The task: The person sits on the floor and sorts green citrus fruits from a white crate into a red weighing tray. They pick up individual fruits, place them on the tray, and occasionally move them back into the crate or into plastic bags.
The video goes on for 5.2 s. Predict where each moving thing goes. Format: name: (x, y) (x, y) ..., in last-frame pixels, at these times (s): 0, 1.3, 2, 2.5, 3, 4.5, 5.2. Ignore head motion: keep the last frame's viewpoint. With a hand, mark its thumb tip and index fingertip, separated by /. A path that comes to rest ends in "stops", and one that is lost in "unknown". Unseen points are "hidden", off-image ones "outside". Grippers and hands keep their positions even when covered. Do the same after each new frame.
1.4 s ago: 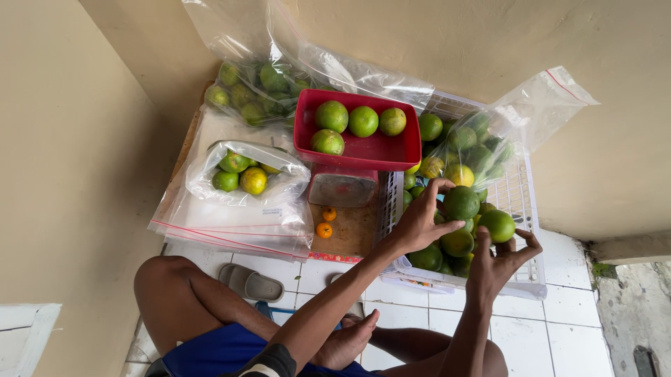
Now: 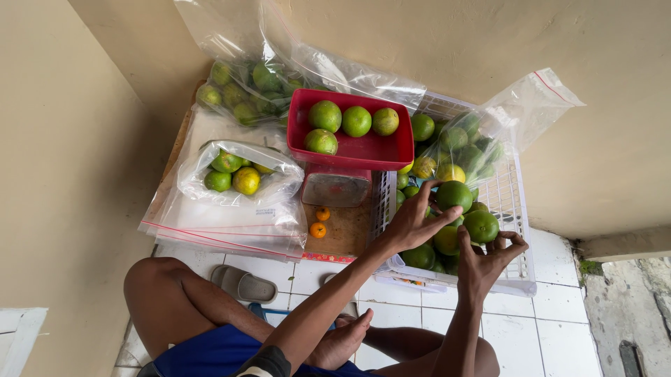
dark green citrus fruit: (454, 197) (448, 203) (449, 212) (449, 206) (458, 208) (456, 208) (449, 201)
left hand: (460, 213)/(445, 186) (448, 195)/(445, 199) (449, 232)/(458, 186) (458, 205)/(447, 206) (466, 221)/(449, 196) (462, 226)/(445, 190) (451, 201)/(442, 197)
right hand: (460, 224)/(503, 231) (479, 217)/(499, 219) (496, 225)/(496, 223) (478, 221)/(503, 225) (469, 220)/(505, 218) (481, 222)/(500, 218) (502, 230)/(487, 222)

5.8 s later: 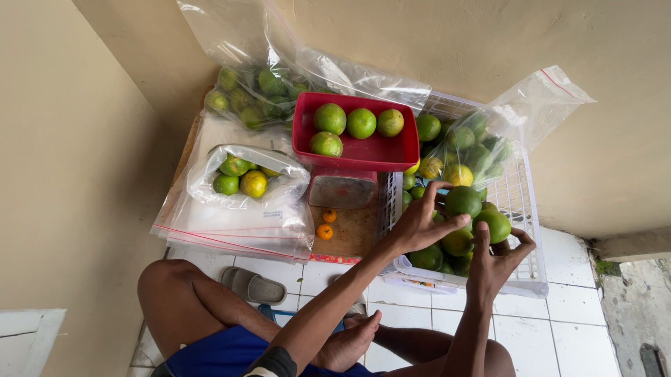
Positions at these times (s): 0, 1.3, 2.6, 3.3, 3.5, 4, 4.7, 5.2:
dark green citrus fruit: (462, 203) (460, 201) (447, 221) (445, 222) (447, 223) (447, 214) (457, 221) (457, 214)
light green citrus fruit: (492, 226) (492, 223) (478, 231) (480, 227) (477, 228) (479, 224) (495, 231) (490, 230)
left hand: (466, 222)/(451, 188) (464, 210)/(451, 189) (441, 235)/(460, 204) (435, 240)/(460, 208) (436, 241)/(460, 210) (451, 233)/(462, 198) (475, 247)/(456, 212) (473, 220)/(451, 212)
right hand: (481, 220)/(512, 227) (472, 218)/(513, 226) (512, 227)/(464, 244) (487, 224)/(495, 213) (502, 224)/(480, 237) (506, 224)/(463, 247) (506, 228)/(485, 236) (470, 233)/(514, 228)

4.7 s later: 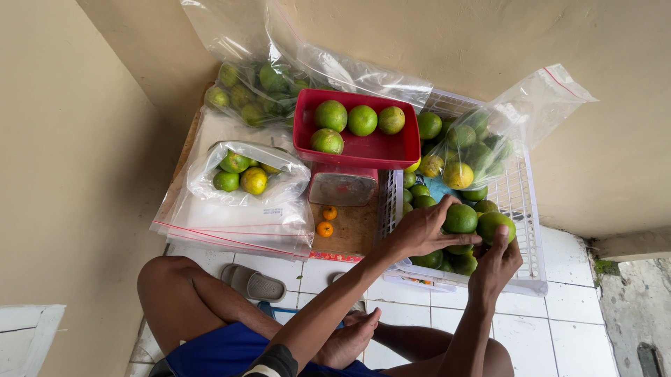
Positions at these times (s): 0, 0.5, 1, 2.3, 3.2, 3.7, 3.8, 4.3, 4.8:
dark green citrus fruit: (459, 219) (459, 212) (460, 211) (458, 210) (327, 124) (271, 116) (272, 116) (270, 124) (270, 126)
light green citrus fruit: (496, 229) (492, 228) (493, 228) (494, 227) (402, 143) (361, 141) (360, 142) (365, 144) (365, 144)
left hand: (477, 245)/(458, 210) (475, 217)/(453, 210) (466, 233)/(460, 190) (465, 231)/(467, 186) (342, 154)/(325, 98) (288, 146)/(260, 91) (289, 146)/(260, 90) (285, 150)/(252, 93) (292, 154)/(254, 98)
right hand: (508, 227)/(486, 234) (471, 230)/(516, 226) (500, 222)/(505, 223) (482, 218)/(510, 217) (394, 166)/(408, 123) (352, 141)/(375, 134) (351, 138)/(374, 135) (354, 128)/(375, 135) (392, 116)/(415, 121)

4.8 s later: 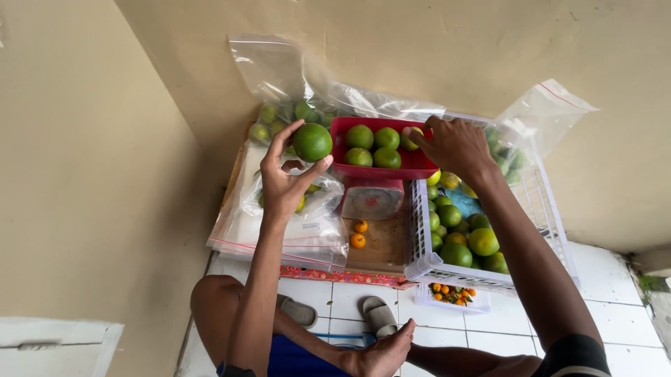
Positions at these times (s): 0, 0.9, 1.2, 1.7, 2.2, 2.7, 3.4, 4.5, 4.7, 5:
dark green citrus fruit: (311, 142) (462, 227) (456, 226) (447, 229) (447, 229) (447, 229) (447, 229) hidden hidden hidden
round green citrus fruit: (441, 142) (441, 142) (441, 142) (441, 142) (440, 144) (462, 154) (505, 175) (531, 229) (535, 227) (525, 223)
dark green citrus fruit: hidden hidden hidden hidden hidden hidden hidden (490, 198) (486, 205) (475, 192)
left hand: (332, 161)/(301, 120) (460, 243)/(464, 214) (465, 239)/(452, 216) (454, 184)/(453, 169) (446, 180)/(440, 180) (436, 186)/(437, 186) (437, 165)/(431, 152) (497, 216)/(487, 180) (493, 223)/(492, 181) (477, 184)/(475, 193)
right hand: (407, 130)/(426, 135) (520, 215)/(524, 207) (510, 222)/(520, 215) (463, 160)/(469, 153) (447, 148)/(440, 134) (448, 147)/(444, 139) (491, 193)/(519, 164) (509, 234)/(543, 220) (522, 229)/(538, 220) (535, 215)/(514, 231)

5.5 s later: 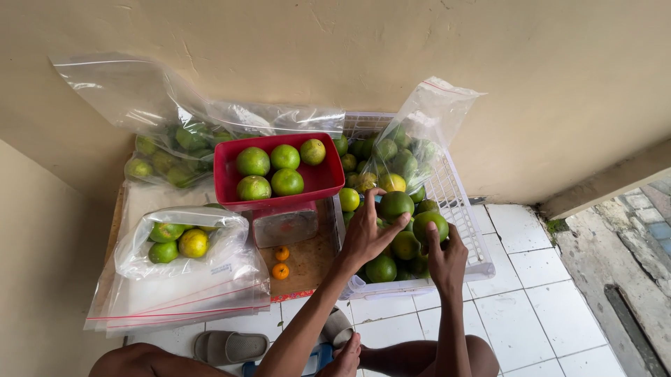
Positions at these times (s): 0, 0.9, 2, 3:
left hand: (408, 218)/(384, 195) (399, 207)/(381, 186) (400, 236)/(395, 195) (395, 204)/(389, 195)
right hand: (431, 223)/(432, 226) (425, 225)/(457, 214) (424, 232)/(456, 211) (415, 231)/(452, 221)

